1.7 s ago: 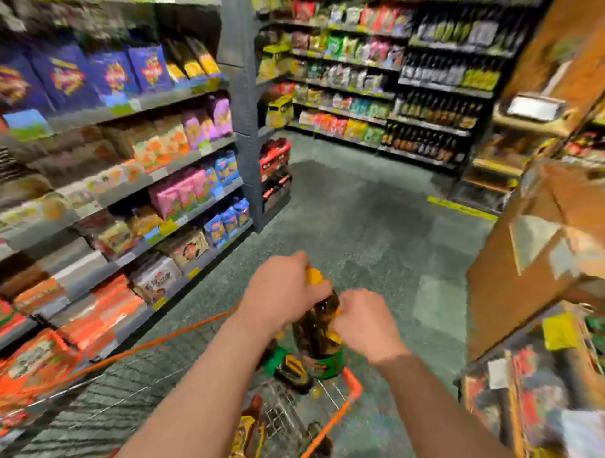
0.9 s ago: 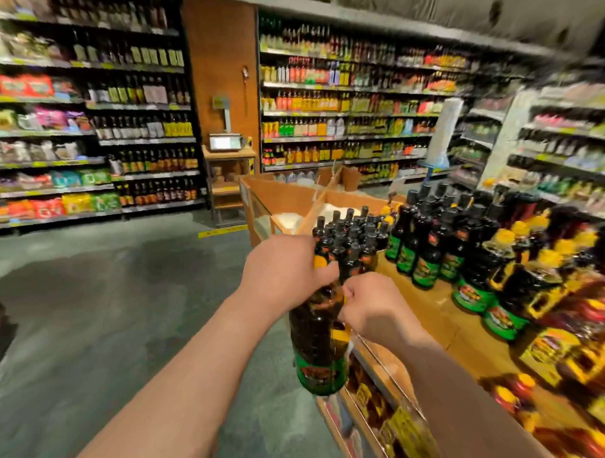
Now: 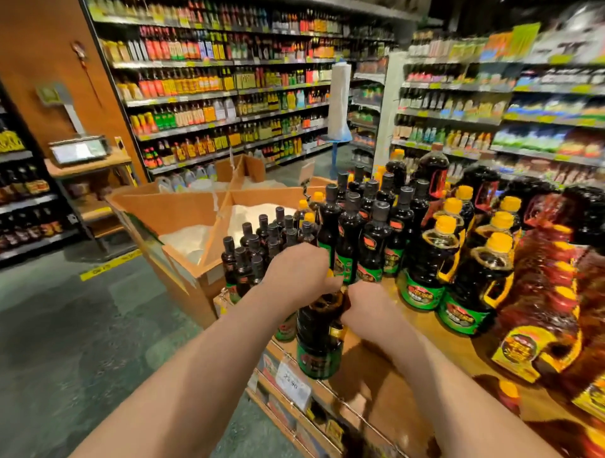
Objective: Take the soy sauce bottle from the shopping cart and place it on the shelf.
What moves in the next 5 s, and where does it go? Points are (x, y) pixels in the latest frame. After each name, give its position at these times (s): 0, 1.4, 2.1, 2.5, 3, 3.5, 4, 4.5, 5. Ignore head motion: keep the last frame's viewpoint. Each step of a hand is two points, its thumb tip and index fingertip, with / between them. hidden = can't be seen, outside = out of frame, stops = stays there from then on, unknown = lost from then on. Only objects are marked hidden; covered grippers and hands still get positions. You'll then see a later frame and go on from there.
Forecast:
soy sauce bottle with yellow cap and green label: (320, 335) (314, 347) (307, 345) (304, 344) (305, 320) stops
left hand: (340, 272)/(313, 270) (319, 295)/(310, 283) (306, 294)/(304, 287) (302, 296)/(302, 293) (173, 428)/(180, 418) unknown
right hand: (351, 308)/(353, 309) (322, 319)/(324, 324) (321, 321)/(321, 322) (327, 320)/(323, 321) (209, 420)/(205, 424) outside unknown

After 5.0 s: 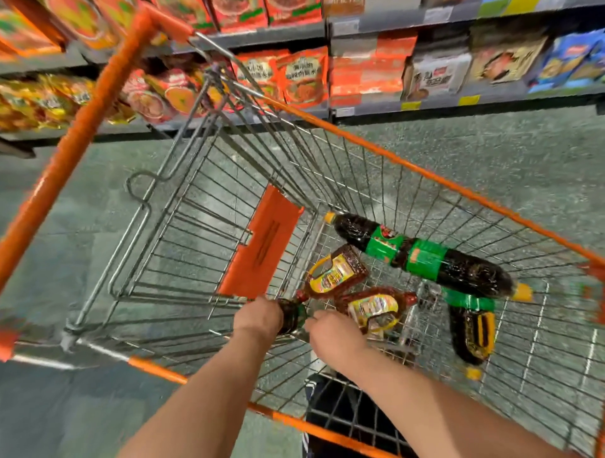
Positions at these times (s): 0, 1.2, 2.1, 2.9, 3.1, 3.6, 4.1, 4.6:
soy sauce bottle with yellow cap and green label: (286, 316) (452, 357) hidden hidden hidden hidden hidden hidden
left hand: (264, 310)/(265, 305) (574, 313)/(510, 245) unknown
right hand: (324, 331)/(315, 323) (442, 358)/(455, 323) unknown

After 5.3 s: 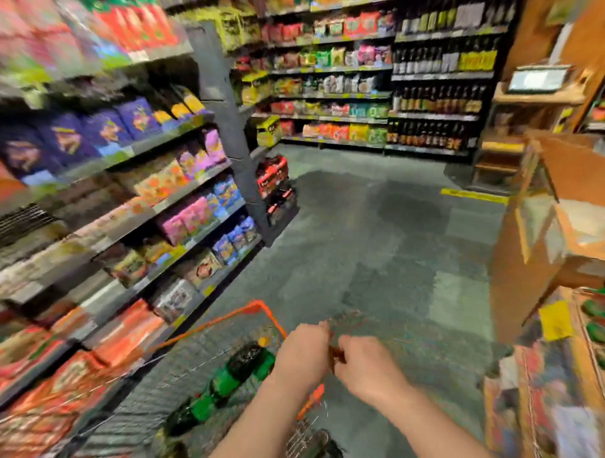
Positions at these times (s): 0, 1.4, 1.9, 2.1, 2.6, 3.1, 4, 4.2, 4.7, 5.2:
soy sauce bottle with yellow cap and green label: (238, 367) (222, 343) (228, 349) (226, 352) (232, 360) (227, 381) (457, 455) outside outside outside
left hand: (320, 342)/(323, 334) (242, 341)/(246, 339) (249, 345)/(249, 341) (245, 348)/(246, 343) (237, 380)/(236, 364) (233, 384)/(236, 367) (470, 438)/(468, 383) outside/(594, 426) outside outside
right hand: (341, 356)/(341, 356) (259, 336)/(257, 336) (256, 339)/(254, 341) (256, 335)/(257, 337) (240, 359)/(243, 361) (233, 366)/(237, 365) (481, 390)/(494, 395) outside outside outside

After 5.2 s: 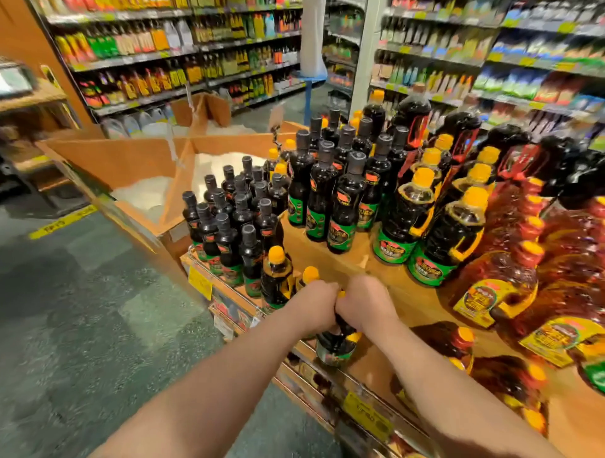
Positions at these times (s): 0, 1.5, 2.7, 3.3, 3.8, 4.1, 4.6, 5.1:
right hand: (347, 293)/(353, 304) (344, 288)/(349, 290) unknown

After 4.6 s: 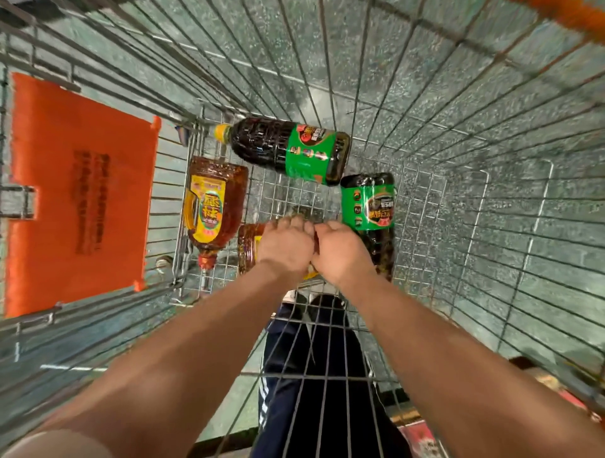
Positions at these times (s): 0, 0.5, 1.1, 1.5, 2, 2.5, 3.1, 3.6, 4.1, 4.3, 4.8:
amber bottle with red cap and yellow label: (279, 251) (265, 268) (375, 384) hidden hidden hidden hidden outside outside outside hidden
left hand: (296, 247)/(302, 224) (285, 264)/(290, 234) (368, 344)/(330, 233) unknown
right hand: (311, 242)/(314, 226) (303, 252)/(314, 239) (410, 284)/(440, 221) unknown

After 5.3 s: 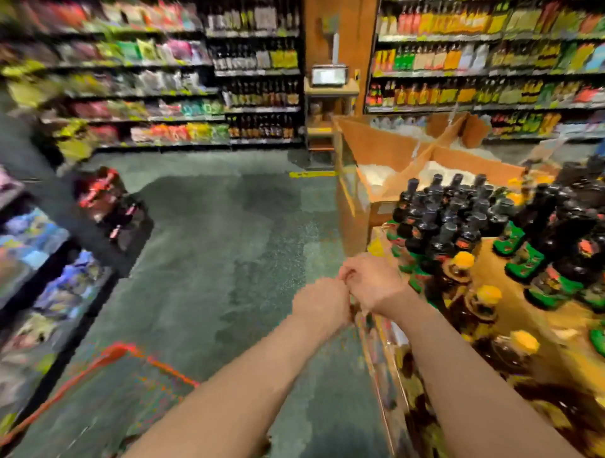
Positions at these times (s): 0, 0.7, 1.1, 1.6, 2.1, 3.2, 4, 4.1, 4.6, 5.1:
amber bottle with red cap and yellow label: outside outside outside outside outside outside outside outside outside (163, 437)
left hand: (347, 302)/(336, 290) outside outside outside outside outside outside outside outside (160, 382)/(134, 369)
right hand: (351, 276)/(338, 281) outside outside outside outside outside outside outside outside (192, 405)/(203, 398)

